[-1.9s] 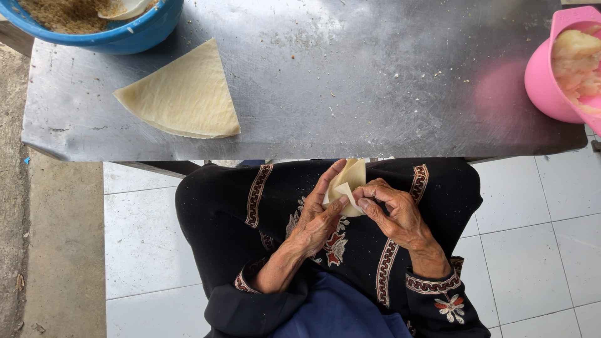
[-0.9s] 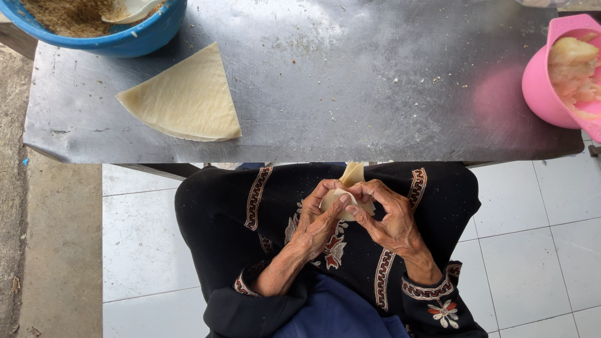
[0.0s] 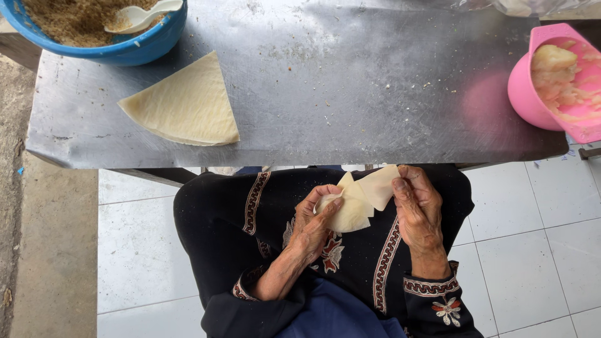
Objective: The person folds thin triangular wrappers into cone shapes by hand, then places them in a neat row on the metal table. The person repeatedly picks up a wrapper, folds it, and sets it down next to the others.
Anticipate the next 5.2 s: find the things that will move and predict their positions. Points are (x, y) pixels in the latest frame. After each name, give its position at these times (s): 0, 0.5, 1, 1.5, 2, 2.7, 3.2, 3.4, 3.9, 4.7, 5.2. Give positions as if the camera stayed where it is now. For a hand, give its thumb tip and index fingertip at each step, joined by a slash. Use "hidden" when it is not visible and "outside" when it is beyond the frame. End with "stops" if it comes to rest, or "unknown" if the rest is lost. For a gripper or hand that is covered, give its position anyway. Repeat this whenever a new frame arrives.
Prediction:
small stack of triangular wrappers: (347, 207) (344, 202) (332, 177) (333, 182) (327, 178) (322, 174) (320, 180) (327, 183) (326, 180) (334, 180) (332, 178)
thin triangular wrapper: (378, 186) (440, 84) outside outside outside outside stops
left hand: (341, 201)/(340, 192) (337, 187)/(339, 177) (318, 162)/(314, 159) (320, 159)/(314, 153) (315, 157)/(304, 151) (300, 154)/(305, 152) (308, 162)/(314, 166) (314, 170)/(319, 174) (318, 169)/(325, 169) (317, 165)/(316, 161) (314, 165)/(316, 157)
right hand: (399, 182)/(394, 172) (481, 61)/(473, 44) outside outside (317, 4)/outside (328, 159)/(323, 145) (331, 179)/(338, 169) (343, 173)/(346, 164) (335, 173)/(336, 162) outside (333, 14)/(327, 2)

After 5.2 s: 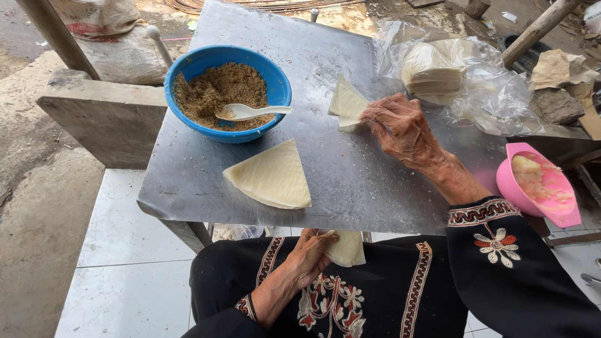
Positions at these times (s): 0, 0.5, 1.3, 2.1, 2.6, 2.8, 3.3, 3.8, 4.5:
small stack of triangular wrappers: (346, 248) (336, 248) (340, 248) (345, 246) (344, 244) (344, 243) (342, 238) (332, 238) (339, 244)
thin triangular wrapper: hidden hidden hidden (360, 92) (353, 120) (353, 123) (359, 127) stops
left hand: (331, 234)/(329, 228) (315, 218)/(327, 220) (325, 244)/(334, 234) (332, 238)/(343, 235) (329, 237)/(340, 236) (330, 235)/(333, 231) (328, 231)/(330, 222) (313, 213)/(334, 212) (329, 236)/(340, 239)
right hand: (366, 126)/(363, 119) (394, 163)/(393, 150) (355, 248)/(353, 245) (367, 88)/(370, 89) (365, 135)/(363, 129) (365, 139)/(363, 131) (366, 142)/(367, 124) (342, 254)/(343, 241) (357, 249)/(353, 243)

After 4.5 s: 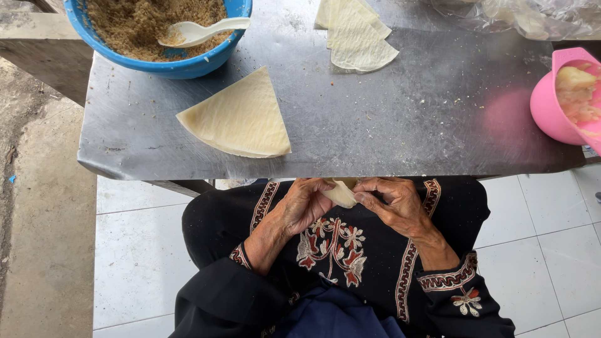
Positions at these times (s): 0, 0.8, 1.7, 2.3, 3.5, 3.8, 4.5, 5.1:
small stack of triangular wrappers: (340, 192) (342, 190) (320, 184) (328, 187) (342, 190) (346, 189) (341, 184) (340, 180)
thin triangular wrapper: hidden (372, 199) (346, 52) (358, 54) stops
thin triangular wrapper: hidden hidden hidden hidden (354, 194) (390, 224) (353, 47) (363, 67)
left hand: (328, 185)/(342, 186) (332, 184)/(334, 168) (313, 180)/(310, 167) (314, 172)/(315, 165) (334, 190)/(334, 178) (335, 183)/(334, 171) (331, 181)/(329, 161) (330, 172)/(329, 161)
right hand: (359, 197)/(356, 191) (394, 200)/(385, 198) (369, 78)/(369, 66) (350, 227)/(338, 218) (368, 186)/(360, 184) (414, 208)/(397, 207) (369, 65)/(370, 50) (387, 74)/(380, 55)

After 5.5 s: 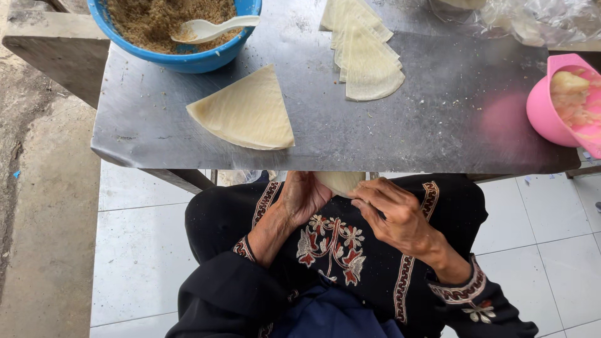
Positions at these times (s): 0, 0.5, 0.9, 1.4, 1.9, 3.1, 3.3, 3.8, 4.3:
thin triangular wrapper: hidden hidden hidden (347, 185) (416, 208) (379, 63) (387, 82) stops
left hand: (311, 149)/(338, 148) (316, 157)/(339, 156) (336, 179)/(349, 179) (345, 177)/(345, 178) (337, 171)/(337, 161) (338, 169)/(338, 156) (340, 169)/(337, 158) (318, 150)/(346, 151) (339, 169)/(350, 169)
right hand: (354, 205)/(352, 193) (356, 185)/(353, 180) (364, 186)/(358, 180) (350, 189)/(355, 185) (441, 201)/(432, 183) (387, 99)/(388, 83) (398, 121)/(399, 95) (349, 199)/(352, 184) (364, 185)/(358, 182)

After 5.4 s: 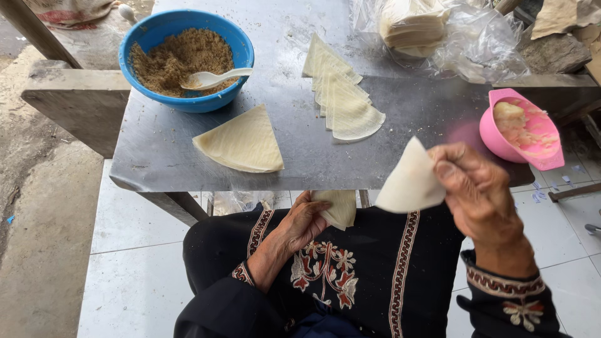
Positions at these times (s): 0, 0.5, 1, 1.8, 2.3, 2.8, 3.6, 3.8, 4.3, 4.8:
small stack of triangular wrappers: (337, 208) (334, 205) (336, 206) (330, 207) (325, 204) (336, 209) (334, 205) (336, 204) (333, 206) (328, 206)
thin triangular wrapper: (410, 182) (350, 117) (357, 129) (363, 130) stops
thin triangular wrapper: hidden hidden hidden hidden (331, 209) (377, 232) (362, 127) (366, 129) (374, 142) (374, 142)
left hand: (328, 203)/(330, 189) (328, 202)/(328, 186) (327, 199)/(327, 188) (314, 190)/(332, 190) (332, 201)/(332, 195) (328, 195)/(333, 189) (326, 193)/(330, 184) (327, 193)/(330, 185) (320, 188)/(326, 187) (309, 181)/(332, 181)
right hand: (445, 169)/(430, 163) (370, 131)/(365, 119) (377, 144)/(373, 134) (341, 214)/(340, 210) (335, 218)/(340, 208) (393, 231)/(385, 219) (385, 143)/(382, 136) (380, 147)/(377, 137) (387, 202)/(386, 187) (339, 215)/(338, 207)

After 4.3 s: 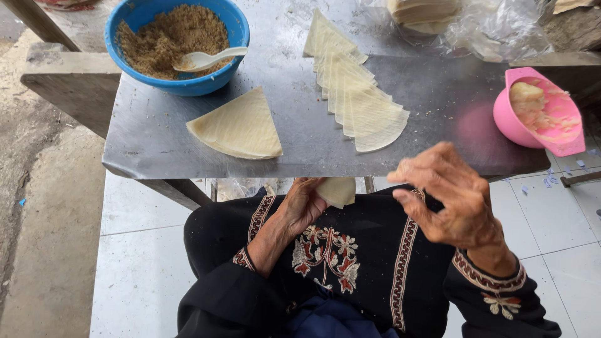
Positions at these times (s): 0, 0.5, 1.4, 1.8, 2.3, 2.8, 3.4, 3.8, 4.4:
thin triangular wrapper: hidden hidden hidden hidden (334, 195) (383, 212) (376, 118) (377, 128) (379, 135)
left hand: (323, 173)/(330, 172) (312, 166)/(336, 166) (320, 178)/(336, 177) (331, 189)/(334, 179) (338, 186)/(341, 178) (333, 180)/(336, 175) (329, 179)/(334, 172) (330, 181)/(334, 174) (327, 177)/(344, 182)
right hand: (392, 189)/(392, 173) (342, 201)/(342, 194) (345, 200)/(346, 196) (352, 197)/(348, 196) (344, 200)/(347, 192) (397, 212)/(388, 204) (401, 122)/(398, 115) (398, 151)/(394, 140) (365, 215)/(359, 207)

